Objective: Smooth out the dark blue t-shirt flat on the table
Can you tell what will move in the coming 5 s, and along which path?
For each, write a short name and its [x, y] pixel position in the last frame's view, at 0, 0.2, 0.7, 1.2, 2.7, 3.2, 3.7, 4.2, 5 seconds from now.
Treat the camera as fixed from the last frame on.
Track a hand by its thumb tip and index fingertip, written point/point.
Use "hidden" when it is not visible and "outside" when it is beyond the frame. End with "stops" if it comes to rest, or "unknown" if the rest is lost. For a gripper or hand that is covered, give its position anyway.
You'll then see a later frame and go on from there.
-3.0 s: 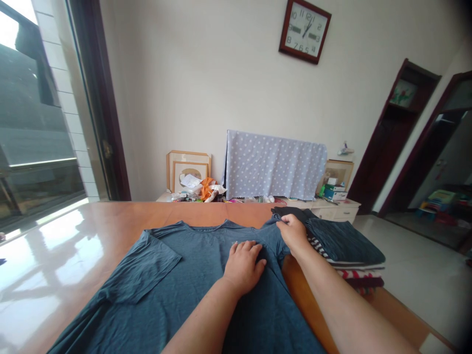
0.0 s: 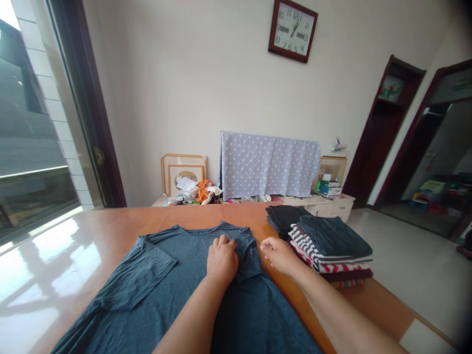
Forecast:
dark blue t-shirt: [189, 293] [189, 294] [190, 294] [180, 305] outside outside outside hidden hidden
left hand: [233, 253]/[236, 251] [237, 254]/[237, 257] [237, 251]/[237, 258] [236, 268]/[241, 266] unknown
right hand: [264, 250]/[262, 254] [271, 270]/[269, 274] [282, 335]/[270, 312] [281, 337]/[269, 310] outside outside outside unknown

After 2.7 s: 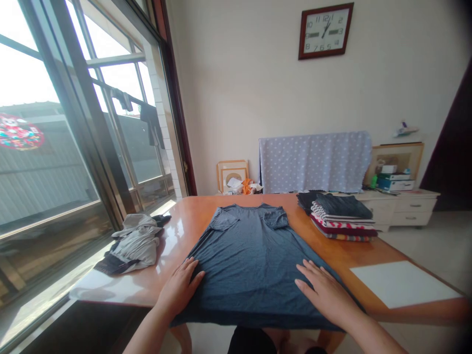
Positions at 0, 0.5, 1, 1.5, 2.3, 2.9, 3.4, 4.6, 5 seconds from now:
dark blue t-shirt: [251, 254] [252, 257] [252, 256] [258, 256] [263, 257] [261, 255] [259, 259] stops
left hand: [202, 273]/[200, 263] [219, 277]/[219, 269] [335, 325]/[341, 310] [331, 300]/[336, 305] [328, 296]/[333, 293] [353, 322]/[354, 328] [284, 284]/[284, 282] [225, 274]/[220, 267] [207, 281]/[199, 269]
right hand: [299, 283]/[298, 269] [355, 280]/[347, 278] [360, 303]/[366, 312] [342, 284]/[343, 295] [346, 305]/[334, 288] [379, 308]/[371, 310] [372, 323]/[369, 321] [373, 321]/[365, 306] [374, 325]/[366, 316]

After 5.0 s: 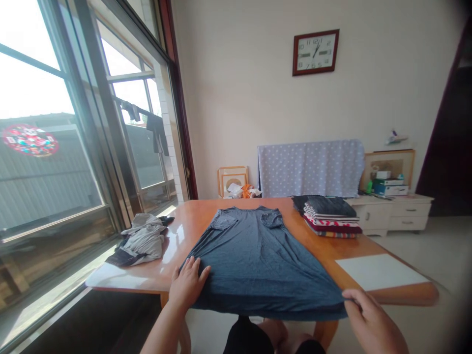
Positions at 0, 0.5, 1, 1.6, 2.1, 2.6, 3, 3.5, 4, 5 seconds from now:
dark blue t-shirt: [252, 252] [250, 250] [248, 242] [249, 237] [248, 235] [246, 238] stops
left hand: [208, 270]/[200, 261] [209, 264]/[206, 255] [261, 253]/[261, 250] [301, 253]/[306, 250] [296, 251]/[297, 255] [296, 253]/[298, 255] [297, 254]/[299, 254] [295, 250]/[298, 249] [297, 255]/[297, 250] [300, 262]/[297, 258]
right hand: [350, 303]/[344, 298] [343, 282]/[338, 286] [307, 267]/[305, 271] [303, 273]/[303, 276] [309, 247]/[308, 251] [305, 241]/[305, 245] [302, 236]/[303, 238] [303, 232]/[303, 235] [308, 236]/[309, 239] [321, 270]/[322, 269]

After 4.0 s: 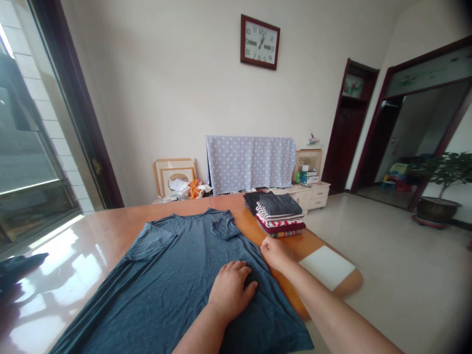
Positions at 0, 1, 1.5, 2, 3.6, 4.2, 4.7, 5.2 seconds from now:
dark blue t-shirt: [187, 273] [184, 287] [186, 314] [180, 334] [176, 337] [180, 312] [180, 301] [179, 297]
left hand: [255, 284]/[254, 274] [259, 300]/[255, 290] outside/[237, 337] outside outside outside [39, 346]/[46, 347] [76, 298]/[85, 295]
right hand: [264, 248]/[264, 251] [283, 299]/[282, 296] [312, 320]/[313, 332] outside outside [227, 348]/outside [215, 313]/[215, 319] [215, 317]/[215, 323]

